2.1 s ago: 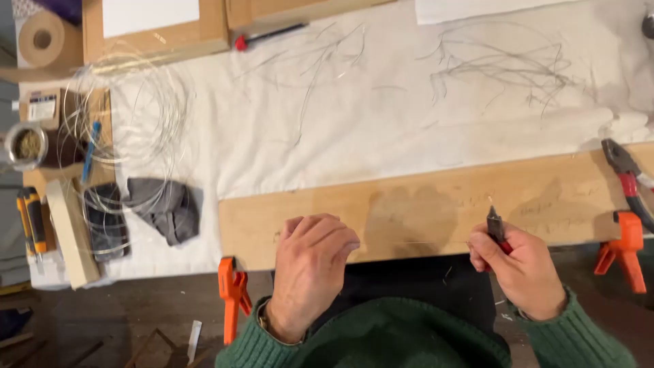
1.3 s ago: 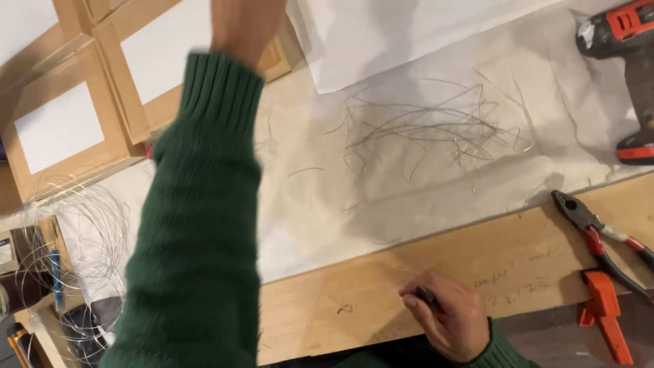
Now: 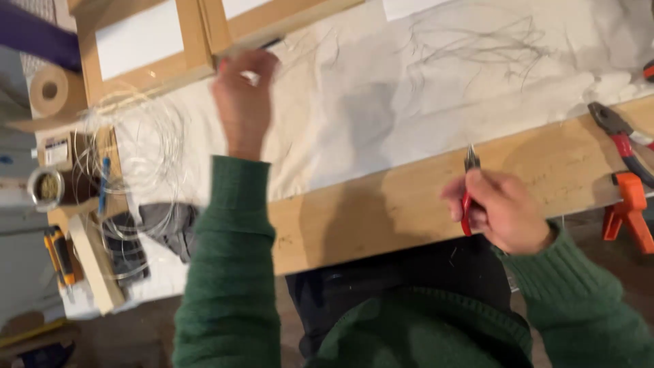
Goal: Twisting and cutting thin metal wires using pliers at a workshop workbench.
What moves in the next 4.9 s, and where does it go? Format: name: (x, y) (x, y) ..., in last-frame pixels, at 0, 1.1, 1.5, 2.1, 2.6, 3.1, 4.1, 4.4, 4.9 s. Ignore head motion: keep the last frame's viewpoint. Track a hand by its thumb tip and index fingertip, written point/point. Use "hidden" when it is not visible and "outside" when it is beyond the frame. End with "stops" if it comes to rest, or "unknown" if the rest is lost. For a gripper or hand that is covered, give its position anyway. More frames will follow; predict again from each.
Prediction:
small red-handled pliers: (471, 172) (459, 239) (462, 271) (351, 265) (432, 133) (412, 303) outside outside outside
thin silver wire with hooked ends: hidden (384, 341) outside (327, 299) (342, 194) (333, 197) stops
left hand: (270, 63)/(271, 58) (349, 333)/(363, 328) (253, 345)/(243, 354) outside outside outside outside outside outside
right hand: (477, 179)/(450, 195) (458, 249)/(437, 244) (456, 282)/(435, 265) (346, 277)/(359, 272) (411, 150)/(416, 150) (413, 326)/(395, 316) outside outside outside

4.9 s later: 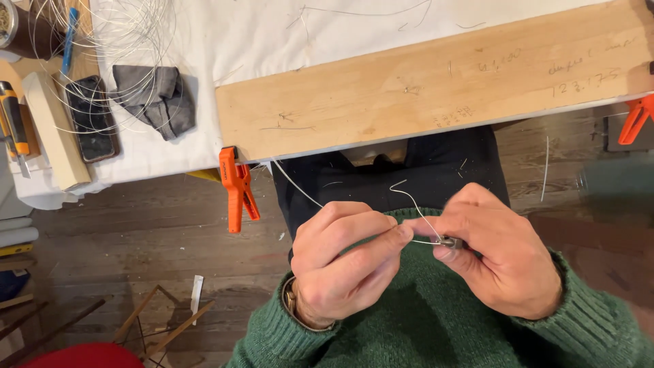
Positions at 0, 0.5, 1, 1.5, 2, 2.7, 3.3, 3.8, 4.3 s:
small red-handled pliers: (452, 243) (442, 238) (458, 244) (454, 231) (461, 212) (489, 113) (444, 208) (452, 223) (459, 207)
thin bent silver wire: (423, 242) (417, 228) (432, 238) (434, 225) (430, 203) (465, 129) (431, 214) (442, 226) (451, 177)
left hand: (400, 240)/(402, 228) (403, 236)/(411, 219) (416, 270)/(427, 229) (432, 240)/(434, 205) (403, 211)/(407, 206) (276, 285)/(273, 276) (415, 216)/(422, 198) (443, 211)/(443, 200) (468, 231)/(452, 185)
right hand: (431, 250)/(421, 223) (430, 242)/(430, 227) (446, 244)/(445, 233) (436, 234)/(442, 220) (437, 209)/(441, 209) (464, 126)/(464, 137) (426, 219)/(416, 206) (430, 226)/(422, 218) (461, 226)/(429, 239)

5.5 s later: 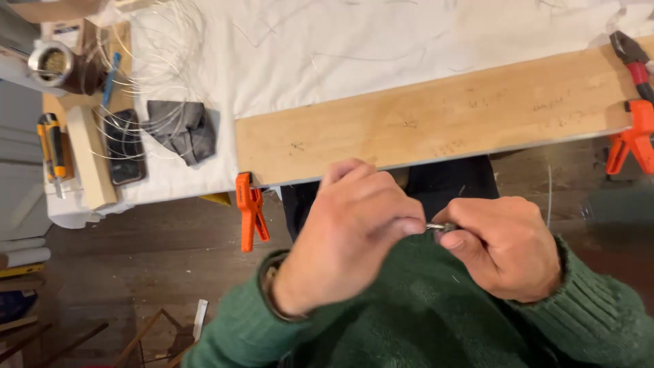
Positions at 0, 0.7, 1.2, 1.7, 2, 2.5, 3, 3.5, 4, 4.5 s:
small red-handled pliers: (446, 230) (438, 236) (444, 233) (436, 234) (433, 228) (435, 229) (430, 234) (426, 221) (431, 240) (428, 243)
thin bent silver wire: (428, 227) (428, 220) (423, 229) (419, 223) (419, 223) (414, 222) (408, 224) (412, 213) (415, 231) (417, 233)
left hand: (416, 230)/(415, 222) (416, 223)/(413, 219) (392, 228)/(402, 218) (435, 252)/(402, 221) (408, 226)/(403, 216) (382, 224)/(390, 211) (392, 225)/(387, 224) (399, 223)/(390, 215) (415, 239)/(396, 225) (409, 243)/(395, 234)
right hand: (443, 228)/(441, 230) (455, 232)/(427, 274) (446, 237)/(443, 256) (452, 236)/(428, 273) (440, 230)/(438, 256) (439, 231)/(433, 258) (423, 240)/(421, 238) (414, 232)/(397, 229) (410, 247)/(411, 231) (412, 254)/(410, 226)

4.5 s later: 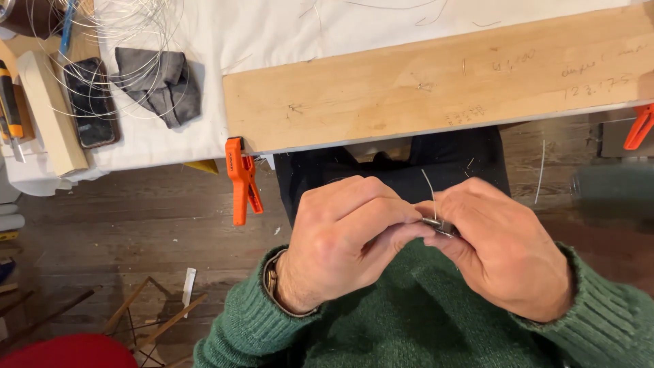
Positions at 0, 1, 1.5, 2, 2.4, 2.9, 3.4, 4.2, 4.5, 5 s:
small red-handled pliers: (441, 227) (428, 208) (444, 211) (453, 216) (511, 196) (446, 220) (477, 253) (468, 255) (483, 256) (515, 177)
thin bent silver wire: (431, 217) (377, 192) (417, 223) (432, 215) (439, 196) (437, 202) (461, 249) (459, 257) (436, 231) (474, 187)
left hand: (424, 229)/(409, 219) (292, 161)/(302, 161) (266, 181)/(278, 164) (440, 228)/(427, 211) (426, 209)/(427, 200) (420, 206)/(417, 197) (436, 240)/(441, 239) (431, 276)/(458, 237) (430, 258)/(407, 224) (434, 270)/(425, 261)
right hand: (423, 238)/(422, 208) (439, 207)/(413, 225) (454, 209)/(445, 193) (459, 204)/(449, 184) (474, 196)/(476, 170) (440, 233)/(426, 223) (451, 253)/(447, 227) (445, 253)/(452, 239) (453, 248)/(460, 243) (479, 181)/(479, 191)

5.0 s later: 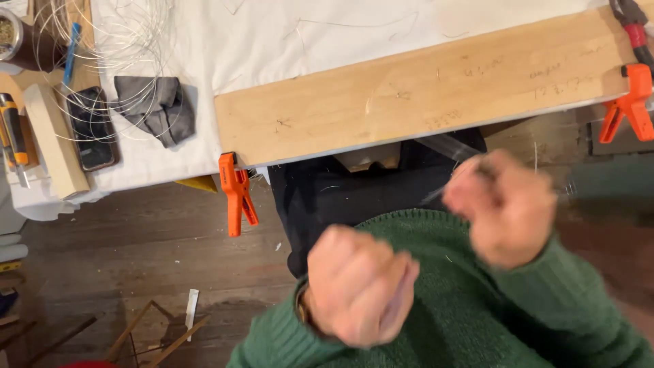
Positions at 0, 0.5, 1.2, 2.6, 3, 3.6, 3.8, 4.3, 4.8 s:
small red-handled pliers: (485, 172) (440, 231) (440, 235) (431, 226) (444, 240) (435, 231) (436, 225) (432, 234) (428, 225)
thin bent silver wire: (450, 184) (415, 252) (427, 234) (409, 201) (417, 237) (417, 227) (417, 214) (411, 236) (409, 222)
left hand: (415, 263)/(404, 254) (418, 241)/(416, 215) (415, 236)/(410, 226) (418, 229)/(399, 204) (406, 251)/(413, 226) (407, 232)/(402, 223) (398, 227)/(405, 215) (408, 232)/(405, 236) (390, 224)/(388, 209)
right hand: (453, 178)/(455, 188) (415, 239)/(419, 229) (413, 244)/(418, 227) (438, 234)/(415, 252) (437, 248)/(437, 251) (432, 238)/(426, 243) (441, 233)/(426, 260) (425, 236)/(431, 239) (424, 231)/(425, 243)

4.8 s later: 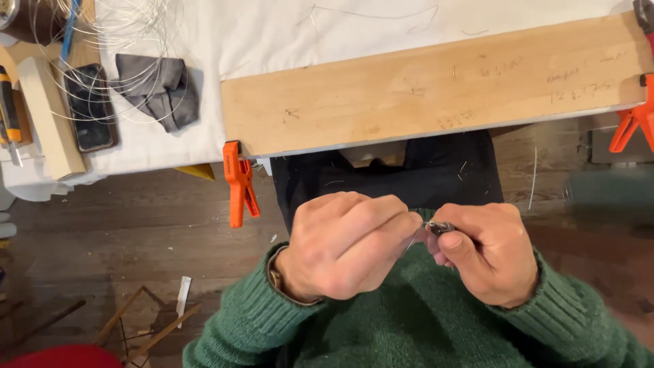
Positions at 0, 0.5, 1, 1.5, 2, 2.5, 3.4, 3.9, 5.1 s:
small red-handled pliers: (442, 229) (446, 233) (449, 237) (450, 242) (465, 234) (442, 217) (463, 201) (443, 228) (465, 212)
thin bent silver wire: (425, 225) (420, 208) (421, 234) (430, 235) (428, 206) (433, 216) (439, 213) (426, 215) (416, 214)
left hand: (406, 227)/(408, 212) (419, 218)/(415, 210) (410, 245)/(417, 230) (417, 222)/(417, 227) (424, 219)/(417, 179) (424, 217)/(425, 183) (422, 218)/(437, 188) (420, 224)/(427, 189) (422, 223)/(407, 203)
right hand: (440, 235)/(437, 247) (454, 237)/(435, 255) (440, 242)/(440, 246) (433, 243)/(440, 238) (449, 232)/(436, 225) (433, 223)/(422, 212) (455, 215)/(443, 224) (427, 228)/(412, 211) (446, 227)/(441, 224)

